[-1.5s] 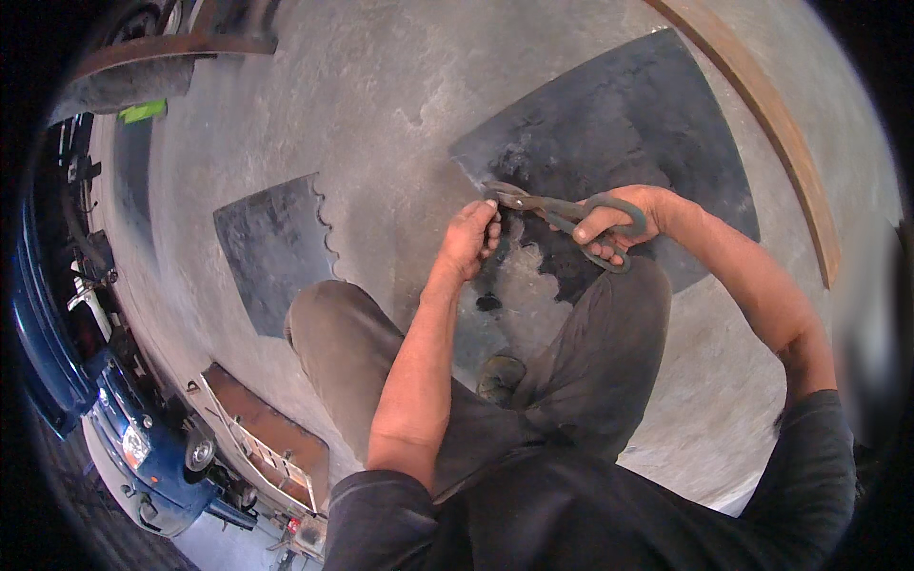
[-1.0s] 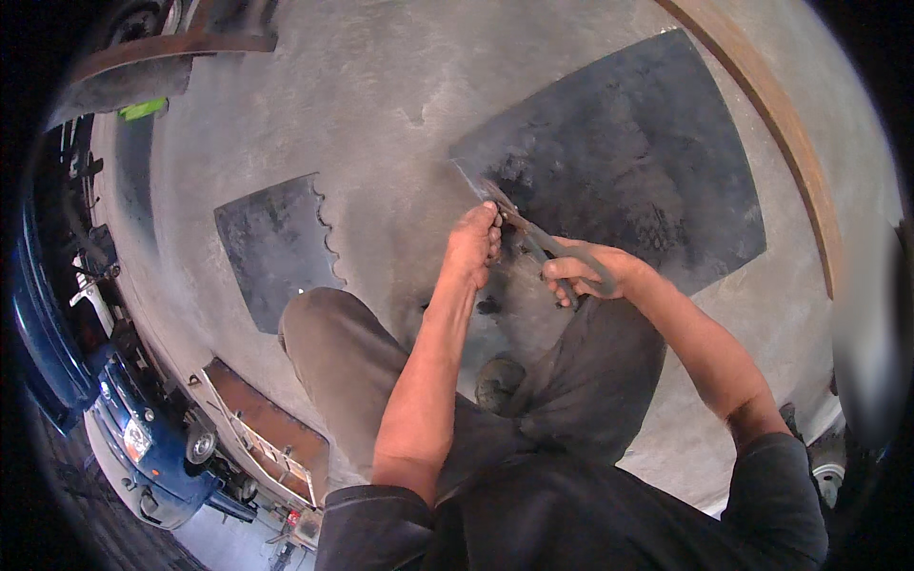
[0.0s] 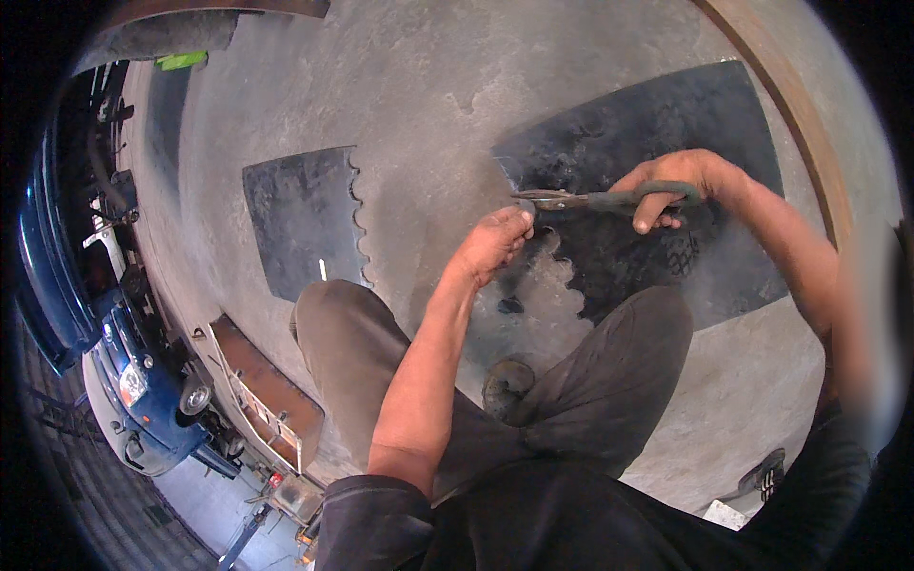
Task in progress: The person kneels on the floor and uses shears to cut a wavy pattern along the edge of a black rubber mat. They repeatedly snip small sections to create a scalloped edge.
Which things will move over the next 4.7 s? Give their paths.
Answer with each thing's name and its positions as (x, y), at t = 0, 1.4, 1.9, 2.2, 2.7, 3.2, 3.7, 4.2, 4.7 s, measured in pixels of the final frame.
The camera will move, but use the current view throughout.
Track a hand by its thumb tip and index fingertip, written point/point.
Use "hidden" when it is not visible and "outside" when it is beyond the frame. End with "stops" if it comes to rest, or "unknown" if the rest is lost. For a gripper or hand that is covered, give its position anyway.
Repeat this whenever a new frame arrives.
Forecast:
large metal shears: (600, 201) hidden (580, 365) (569, 362) (565, 355) (564, 354) (567, 352) stops
large black rubber mat: (657, 186) (663, 210) (694, 269) (696, 277) (692, 289) (691, 289) (694, 286) (691, 279) (685, 281)
left hand: (530, 212)/(527, 232) (531, 138)/(509, 131) (562, 265)/(558, 249) (568, 292)/(571, 277) (577, 303)/(579, 292) (577, 301)/(578, 292) (573, 295)/(573, 283) (571, 282)/(569, 280) (559, 276)/(559, 272)
right hand: (647, 234)/(616, 215) (546, 460)/(560, 448) (539, 417)/(553, 400) (530, 401)/(544, 381) (534, 386)/(548, 364) (536, 383)/(552, 359) (544, 386)/(563, 359) (541, 374)/(560, 344) (550, 389)/(569, 359)

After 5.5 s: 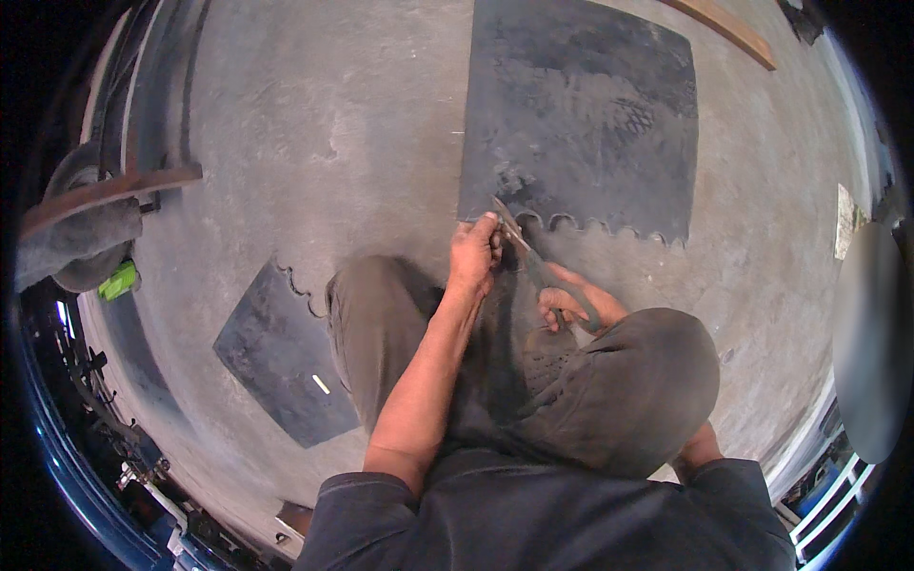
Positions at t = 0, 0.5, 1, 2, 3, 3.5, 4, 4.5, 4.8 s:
large metal shears: (534, 260) (551, 247) (527, 249) (512, 219) (481, 192) (484, 175) (484, 179) (478, 149) (470, 139)
large black rubber mat: (583, 120) (585, 119) (581, 123) (588, 105) (543, 95) (541, 89) (533, 90) stops
left hand: (493, 213)/(497, 228) (492, 213)/(492, 228) (475, 206)/(481, 217) (426, 191)/(445, 200) (431, 188)/(438, 199) (428, 187)/(441, 197) (430, 191)/(441, 198) (434, 191)/(449, 202) (431, 193)/(442, 206)
right hand: (547, 296)/(545, 277) (579, 282)/(559, 264) (542, 280)/(534, 264) (491, 253)/(483, 247) (496, 209)/(495, 221) (514, 185)/(503, 194) (513, 182)/(491, 187) (517, 131)/(489, 158) (498, 119)/(482, 143)

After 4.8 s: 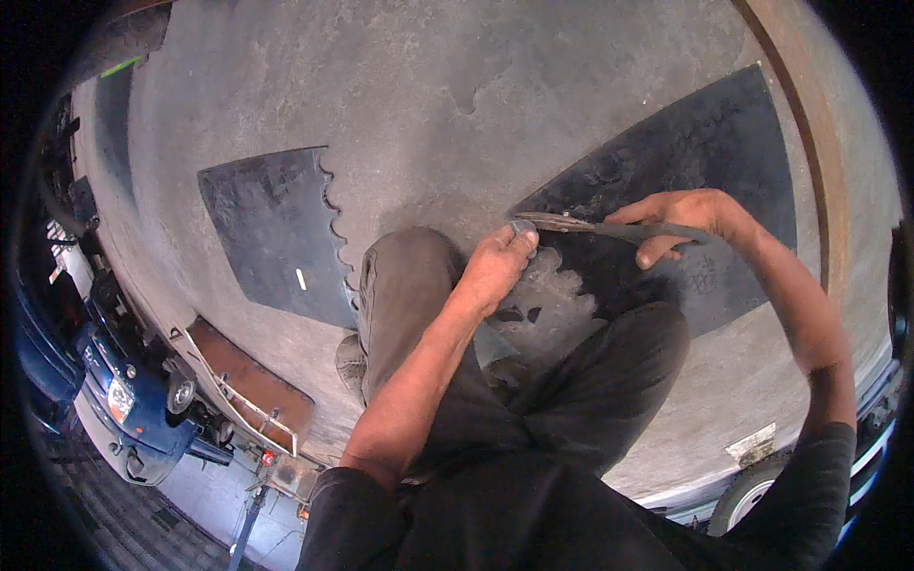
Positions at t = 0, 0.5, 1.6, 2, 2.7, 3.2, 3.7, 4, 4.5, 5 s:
large metal shears: (608, 230) (604, 241) (588, 231) (592, 216) (618, 253) (651, 400) (652, 344) (638, 368) (635, 386) (635, 386)
black rubber corner offcut: (521, 227) (522, 231) (519, 210) (511, 224) (563, 321) (464, 248) (527, 209) (513, 239) hidden hidden
small black rubber scrap: (508, 314) (508, 314) (508, 314) (508, 314) (508, 314) (508, 314) (508, 314) (508, 314) (493, 296) hidden
small triangular rubber scrap: (533, 314) (533, 314) (533, 314) (533, 314) (533, 314) (533, 314) (533, 314) (533, 314) (511, 310) hidden
left hand: (534, 230)/(532, 245) (530, 234)/(537, 243) (530, 217)/(530, 227) (524, 226)/(525, 236) (561, 315)/(556, 310) (491, 269)/(497, 256) (527, 227)/(524, 199) (509, 252)/(517, 236) (477, 283)/(481, 266) (467, 258)/(469, 237)
right hand: (646, 270)/(611, 227) (638, 282)/(604, 239) (610, 270)/(587, 238) (632, 253)/(593, 220) (661, 292)/(647, 248) (639, 413)/(642, 418) (591, 371)/(607, 368) (568, 390)/(589, 377) (506, 309)/(514, 291) (528, 309)/(528, 295)

